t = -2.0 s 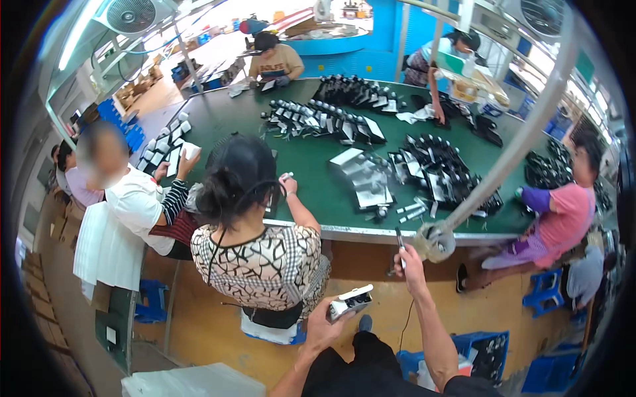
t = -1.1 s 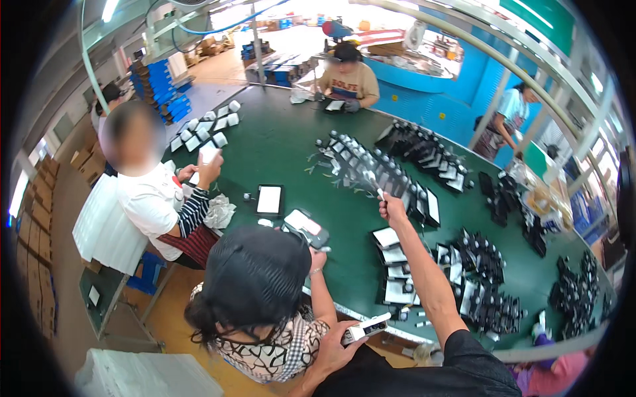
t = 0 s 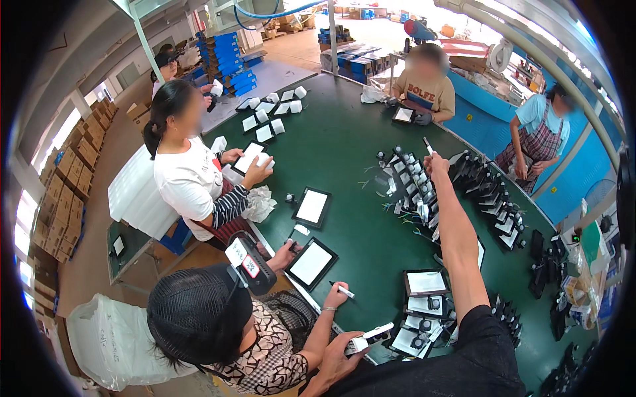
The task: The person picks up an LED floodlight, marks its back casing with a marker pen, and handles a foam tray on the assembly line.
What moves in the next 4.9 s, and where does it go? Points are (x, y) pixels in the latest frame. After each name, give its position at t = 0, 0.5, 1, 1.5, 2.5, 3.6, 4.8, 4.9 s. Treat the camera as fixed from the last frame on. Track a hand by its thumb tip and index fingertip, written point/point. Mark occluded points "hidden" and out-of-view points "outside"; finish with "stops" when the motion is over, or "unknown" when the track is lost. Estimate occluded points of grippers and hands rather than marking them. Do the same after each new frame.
white marker box: (369, 339) (377, 331) (373, 322) (368, 289) (373, 286) stops
white marker pen: (429, 148) (435, 149) (438, 151) (447, 212) (415, 284) (392, 275) (405, 268) (405, 269)
black marker cap: (425, 140) (431, 142) (433, 143) (435, 203) (405, 299) hidden (370, 343) (371, 344)
left hand: (367, 349)/(360, 334) (375, 340)/(369, 325) (375, 327)/(365, 317) (367, 286)/(360, 273) (397, 306)/(397, 304) (375, 343)/(374, 347) (378, 342)/(378, 342) (378, 342)/(377, 342)
right hand: (433, 151)/(428, 156) (438, 152)/(433, 157) (442, 155)/(439, 160) (460, 217)/(454, 218) (422, 272)/(414, 280) (386, 274)/(386, 273) (403, 265)/(402, 265) (405, 266)/(404, 265)

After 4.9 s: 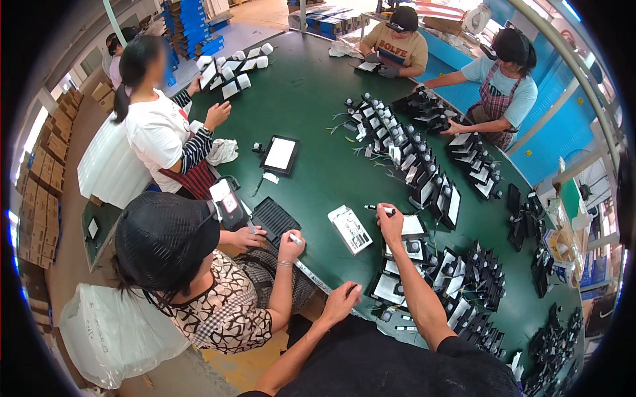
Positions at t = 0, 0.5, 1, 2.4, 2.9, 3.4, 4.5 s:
white marker pen: (381, 208) (383, 209) (381, 209) (367, 217) (377, 217) (385, 217) (385, 224)
left hand: (359, 287)/(359, 288) (359, 287)/(357, 288) (357, 286)/(356, 287) (340, 273)/(346, 279) (315, 203)/(340, 213) (347, 252)/(350, 268) (346, 268)/(349, 267)
right hand: (380, 205)/(379, 206) (383, 206)/(380, 207) (381, 205)/(379, 206) (353, 233)/(362, 222) (365, 230)/(374, 220) (374, 224)/(377, 219) (378, 230)/(377, 225)

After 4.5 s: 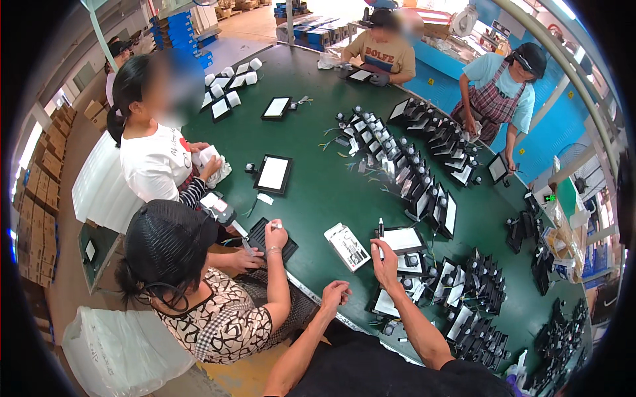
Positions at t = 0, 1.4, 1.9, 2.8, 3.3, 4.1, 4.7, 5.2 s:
white marker box: (348, 247) (340, 244) (341, 265) (337, 329) (335, 300) (322, 288) (326, 289) (331, 283)
white marker pen: (382, 240) (361, 231) (371, 261) (378, 347) (371, 310) (358, 292) (365, 295) (366, 289)
left hand: (345, 285)/(348, 284) (331, 290)/(336, 286) (341, 275)/(339, 267) (328, 312)/(337, 320) (295, 284)/(312, 291) (328, 273)/(329, 272) (289, 264)/(325, 271) (293, 284)/(318, 293)
right hand: (375, 246)/(374, 242) (343, 259)/(355, 232) (340, 286)/(363, 259) (352, 345)/(382, 334) (351, 312)/(372, 300) (338, 297)/(357, 281) (343, 297)/(365, 283) (347, 289)/(368, 276)

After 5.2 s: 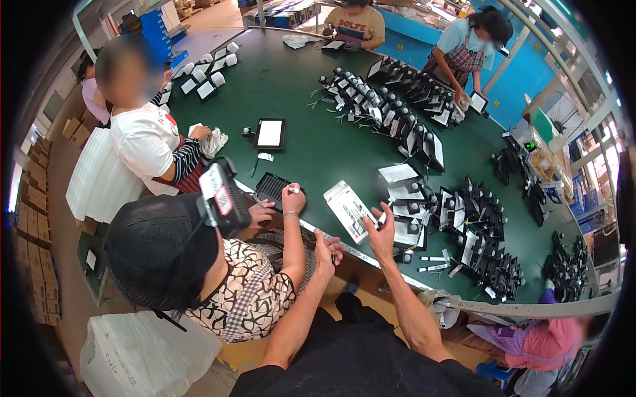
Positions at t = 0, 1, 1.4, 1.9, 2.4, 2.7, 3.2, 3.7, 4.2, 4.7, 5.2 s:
white marker pen: (383, 216) (452, 262) (411, 261) (403, 265) (415, 267) (410, 272) (405, 271) (409, 274) (431, 270) (438, 276) (444, 274)
black marker cap: hidden hidden (366, 262) (368, 270) (369, 275) (370, 278) (383, 273) (392, 274) stops
left hand: (311, 227)/(335, 236) (308, 237)/(395, 232) (342, 228)/(402, 225) (375, 226)/(389, 235) (351, 238)/(383, 256) (336, 232)/(370, 240) (347, 231)/(372, 233) (385, 273)/(388, 266) (388, 279)/(389, 270) (398, 284)/(399, 269) (397, 284)/(398, 269)
right hand: (366, 219)/(382, 205) (467, 264)/(460, 254) (414, 260)/(411, 255) (404, 260)/(396, 262) (427, 260)/(414, 263) (404, 273)/(409, 263) (382, 281)/(403, 266) (388, 282)/(411, 265) (438, 272)/(431, 265) (452, 271)/(440, 270) (456, 268)/(445, 268)

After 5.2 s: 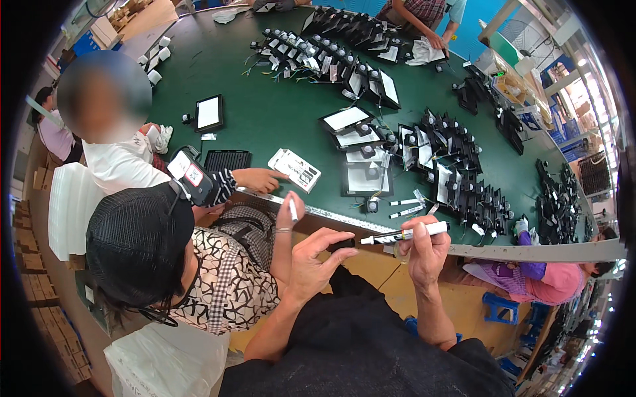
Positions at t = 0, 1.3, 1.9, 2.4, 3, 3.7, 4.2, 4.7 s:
white marker pen: (403, 234) (395, 231) (404, 239) (440, 224) (426, 211) (429, 208) (427, 202) (446, 148)
black marker cap: (341, 245) (360, 234) (366, 240) (421, 203) (415, 184) (419, 186) (417, 179) (449, 123)
black LED floodlight with sensor: (345, 119) (345, 119) (345, 119) (345, 119) (345, 119) (341, 125) (359, 117) (375, 110)
left hand: (353, 252)/(350, 235) (365, 238)/(365, 226) (373, 240)/(376, 233) (338, 213)/(347, 209) (333, 191)/(338, 194) (314, 121)/(311, 124) (336, 113)/(342, 120) (351, 142)/(350, 129)
right hand: (416, 225)/(404, 227) (411, 225)/(396, 224) (397, 236)/(385, 234) (442, 215)/(428, 208) (421, 214)/(419, 195) (436, 204)/(426, 197) (432, 195)/(421, 190) (441, 146)/(449, 139)

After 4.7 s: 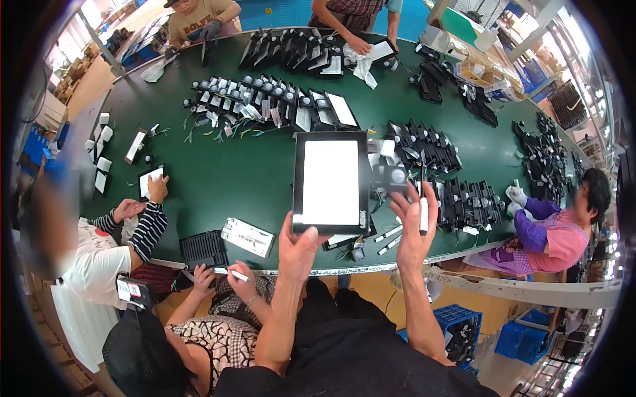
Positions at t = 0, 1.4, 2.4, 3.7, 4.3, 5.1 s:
white marker pen: (423, 201) (438, 219) hidden hidden hidden outside
black LED floodlight with sensor: (331, 184) (373, 300) outside hidden hidden hidden
left hand: (315, 228)/(310, 207) (281, 341)/(307, 298) unknown
right hand: (418, 205)/(426, 185) (462, 209)/(422, 203) outside unknown

